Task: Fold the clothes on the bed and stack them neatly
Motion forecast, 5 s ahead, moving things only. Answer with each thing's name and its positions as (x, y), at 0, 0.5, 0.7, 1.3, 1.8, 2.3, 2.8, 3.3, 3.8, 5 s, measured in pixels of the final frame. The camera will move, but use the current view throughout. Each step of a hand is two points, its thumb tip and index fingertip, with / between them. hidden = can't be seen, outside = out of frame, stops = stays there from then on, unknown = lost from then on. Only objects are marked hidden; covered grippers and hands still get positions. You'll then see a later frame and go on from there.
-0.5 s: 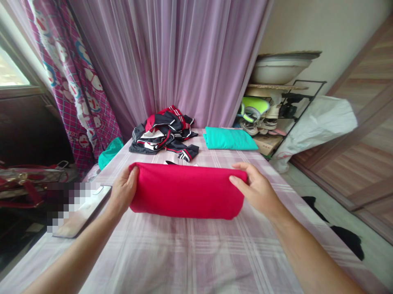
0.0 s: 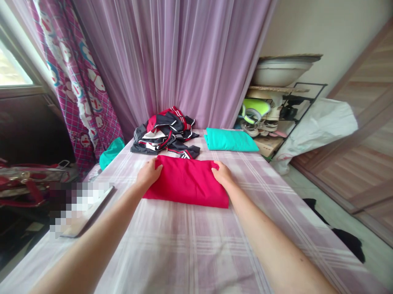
red track jacket with navy sleeves: (186, 180) (184, 184) (186, 184) (186, 184) (186, 184) (187, 188) stops
left hand: (161, 166)/(157, 160) (162, 171)/(159, 166) (160, 180)/(158, 173) (176, 169)/(175, 162) (168, 172)/(166, 164) (163, 178)/(161, 171) (185, 186)/(183, 177) (169, 187)/(166, 177) (168, 188)/(166, 177) (172, 168)/(169, 164)
right hand: (213, 169)/(213, 163) (203, 161)/(202, 153) (180, 172)/(181, 162) (189, 171)/(195, 165) (201, 179)/(206, 170) (213, 184)/(214, 177) (191, 188)/(189, 178) (217, 191)/(214, 181) (187, 165)/(187, 161) (192, 168)/(191, 164)

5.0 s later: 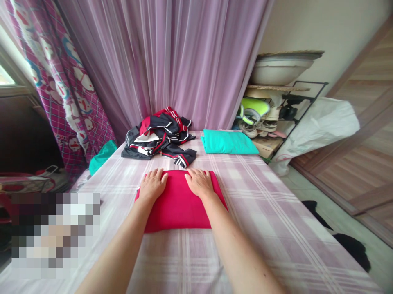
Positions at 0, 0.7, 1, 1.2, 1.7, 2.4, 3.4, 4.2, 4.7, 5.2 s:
red track jacket with navy sleeves: (179, 200) (179, 200) (179, 200) (179, 200) (179, 200) (179, 200) (179, 200) (179, 199) (179, 197) (188, 191)
left hand: (166, 175)/(163, 169) (161, 173)/(159, 169) (180, 190)/(178, 180) (174, 195)/(173, 183) (159, 197)/(159, 186) (182, 229)/(178, 201) (140, 209)/(136, 207) (146, 202)/(142, 209) (146, 198)/(141, 196) (165, 180)/(168, 172)
right hand: (187, 174)/(187, 170) (210, 182)/(208, 175) (196, 187)/(196, 175) (190, 199)/(189, 186) (212, 200)/(209, 188) (194, 215)/(190, 200) (225, 210)/(226, 206) (217, 197)/(223, 210) (214, 201)/(217, 203) (211, 187)/(209, 180)

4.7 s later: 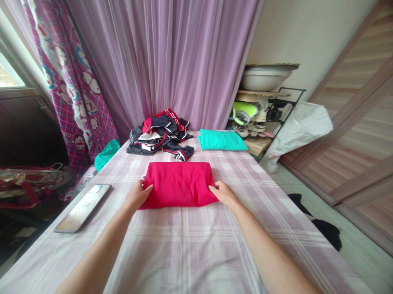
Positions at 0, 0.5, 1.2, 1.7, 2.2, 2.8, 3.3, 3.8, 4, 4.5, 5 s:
red track jacket with navy sleeves: (179, 185) (187, 178) (222, 123) (222, 137) stops
red track jacket with blue badge: (161, 127) (161, 127) (161, 127) (161, 127) (161, 127) (161, 127) (159, 128) (161, 127) (164, 132) (166, 145) (166, 147)
left hand: (152, 186)/(147, 185) (169, 169)/(171, 163) (204, 122)/(202, 117) (192, 159)/(195, 155) (182, 164)/(185, 161) (181, 163)/(187, 160) (154, 147)/(154, 147) (158, 146)/(158, 149) (170, 163)/(170, 169) (176, 156)/(173, 150) (168, 162)/(167, 164)
right hand: (209, 187)/(211, 190) (206, 174)/(204, 170) (244, 119)/(247, 114) (226, 152)/(228, 146) (215, 161)/(217, 158) unknown

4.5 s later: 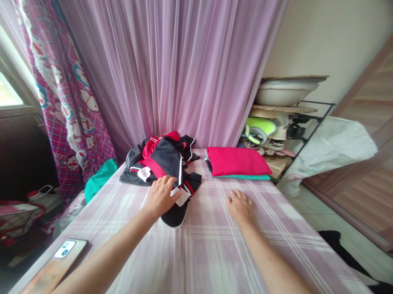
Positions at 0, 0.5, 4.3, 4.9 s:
red track jacket with blue badge: (168, 173) (167, 176) (199, 240) (190, 225)
left hand: (180, 192)/(176, 183) (170, 201)/(169, 202) (158, 193)/(157, 191) (149, 168)/(146, 169)
right hand: (229, 198)/(230, 192) (229, 197)/(230, 192) (255, 224)/(251, 227) (234, 171)/(235, 172)

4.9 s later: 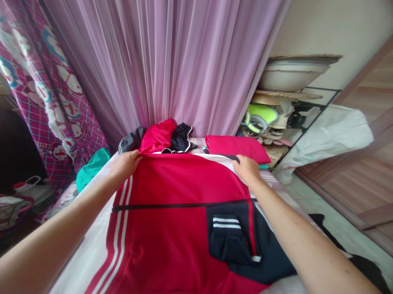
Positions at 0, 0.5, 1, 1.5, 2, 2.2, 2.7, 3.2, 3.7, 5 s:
red track jacket with blue badge: (187, 214) (187, 208) (188, 208) (192, 227) (193, 230) (193, 230) (192, 239) (186, 221) (193, 223) (196, 222)
left hand: (143, 157)/(140, 159) (158, 206)/(159, 202) (144, 233)/(148, 217) (129, 268)/(135, 251) (129, 273)/(133, 263) (127, 290)/(120, 280) (102, 284)/(120, 277) (99, 244)/(103, 235) (116, 233)/(112, 224) (131, 219)/(122, 225)
right hand: (234, 159)/(234, 161) (218, 212)/(215, 198) (230, 216)/(226, 215) (279, 288)/(285, 286) (251, 249)/(245, 242) (229, 252)/(223, 250) outside (213, 231)/(209, 218) (250, 198)/(256, 194) (273, 200)/(272, 198)

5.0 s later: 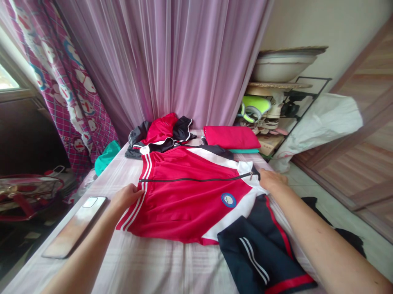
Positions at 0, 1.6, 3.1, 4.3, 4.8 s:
left hand: (143, 189)/(136, 195) (147, 174)/(139, 165) (184, 224)/(190, 210) (135, 200)/(131, 196) (131, 196)/(129, 197)
right hand: (258, 175)/(257, 174) (260, 183)/(257, 182) (242, 162)/(243, 161) (207, 204)/(205, 192) (211, 210)/(211, 212)

